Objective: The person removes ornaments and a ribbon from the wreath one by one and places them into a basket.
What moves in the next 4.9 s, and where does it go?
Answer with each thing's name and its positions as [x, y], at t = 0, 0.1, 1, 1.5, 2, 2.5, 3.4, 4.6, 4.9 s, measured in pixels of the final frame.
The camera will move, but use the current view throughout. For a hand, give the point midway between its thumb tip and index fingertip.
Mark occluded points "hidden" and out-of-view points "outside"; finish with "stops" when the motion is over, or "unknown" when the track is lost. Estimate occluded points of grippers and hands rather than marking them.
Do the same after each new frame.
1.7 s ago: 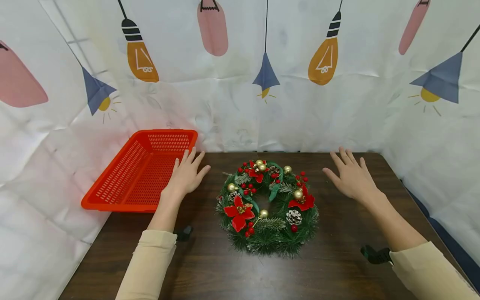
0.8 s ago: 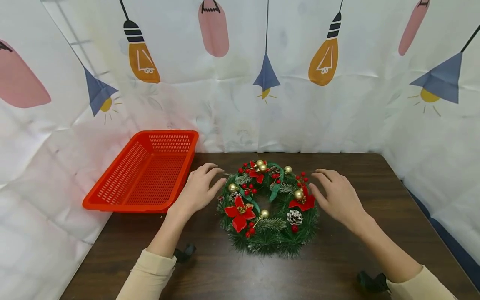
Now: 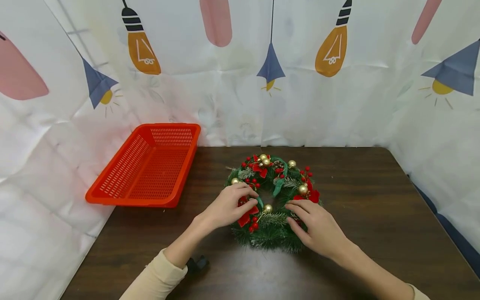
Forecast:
gold ball ornament: [268, 208] [268, 208] [268, 208] [267, 207] [267, 205] [266, 203] [265, 210] [249, 218] [245, 217]
left hand: [250, 203] [253, 205] [264, 207] [266, 208] [265, 207] [263, 206] [261, 214] [243, 223] [239, 222]
right hand: [280, 216] [279, 219] [278, 227] stops

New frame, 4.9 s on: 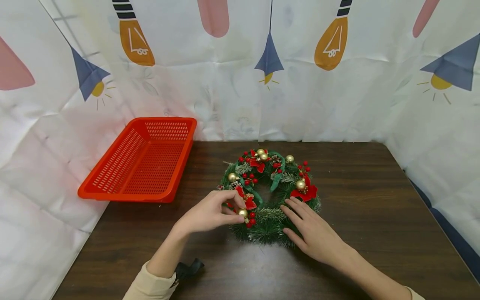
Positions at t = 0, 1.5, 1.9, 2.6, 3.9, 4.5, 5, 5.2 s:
gold ball ornament: [243, 213] [212, 195] [206, 192] [196, 186] [175, 169] [163, 165] [149, 165] [149, 167]
left hand: [236, 218] [203, 199] [198, 195] [188, 189] [167, 169] [154, 166] [140, 165] [139, 166]
right hand: [276, 221] [266, 221] [266, 224] stops

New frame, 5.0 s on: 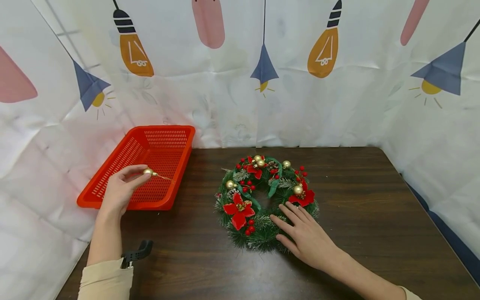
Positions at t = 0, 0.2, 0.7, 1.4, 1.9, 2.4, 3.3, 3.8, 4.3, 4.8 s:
gold ball ornament: [148, 172] [147, 174] [149, 190] stops
left hand: [139, 172] [137, 173] [145, 173] [175, 173] [197, 180] [211, 181] [223, 186] [225, 185] [225, 186] [228, 187]

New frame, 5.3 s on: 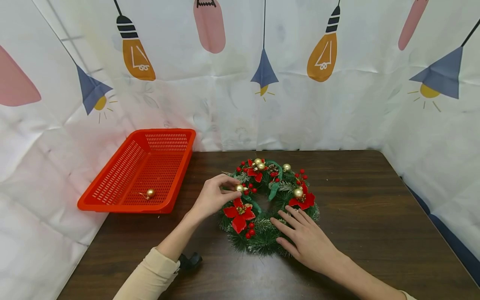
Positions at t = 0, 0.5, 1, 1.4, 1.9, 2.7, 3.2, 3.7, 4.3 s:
gold ball ornament: [239, 188] [244, 189] [247, 188] [249, 188] [243, 185] [222, 178] [200, 169] [181, 168] [160, 169]
left hand: [233, 191] [239, 192] [243, 191] [244, 190] [237, 188] [216, 179] [192, 170] [173, 168] [151, 169]

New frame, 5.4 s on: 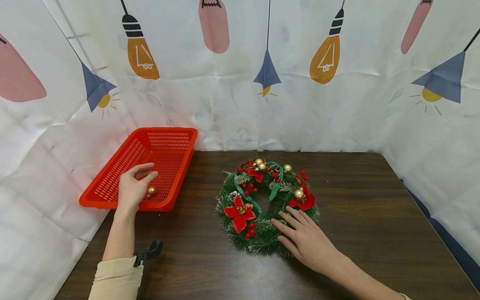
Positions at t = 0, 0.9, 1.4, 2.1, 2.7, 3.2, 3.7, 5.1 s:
left hand: [145, 169] [153, 168] [159, 162] [160, 162] [160, 162] [166, 162] [177, 161] [211, 174]
right hand: [268, 232] [273, 234] [274, 233] [283, 232] [299, 217] [286, 208] [250, 225] [248, 230]

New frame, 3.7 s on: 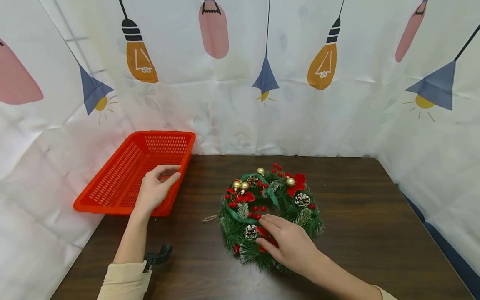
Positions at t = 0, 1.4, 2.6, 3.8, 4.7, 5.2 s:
decorated green wreath: [270, 217] [265, 211] [263, 206] stops
gold ball ornament: [236, 184] [236, 184] [227, 203] [224, 206] [236, 206] [242, 211]
left hand: [170, 171] [208, 183] [220, 204] [218, 210] [229, 211] [236, 215]
right hand: [251, 234] [248, 238] [263, 220] stops

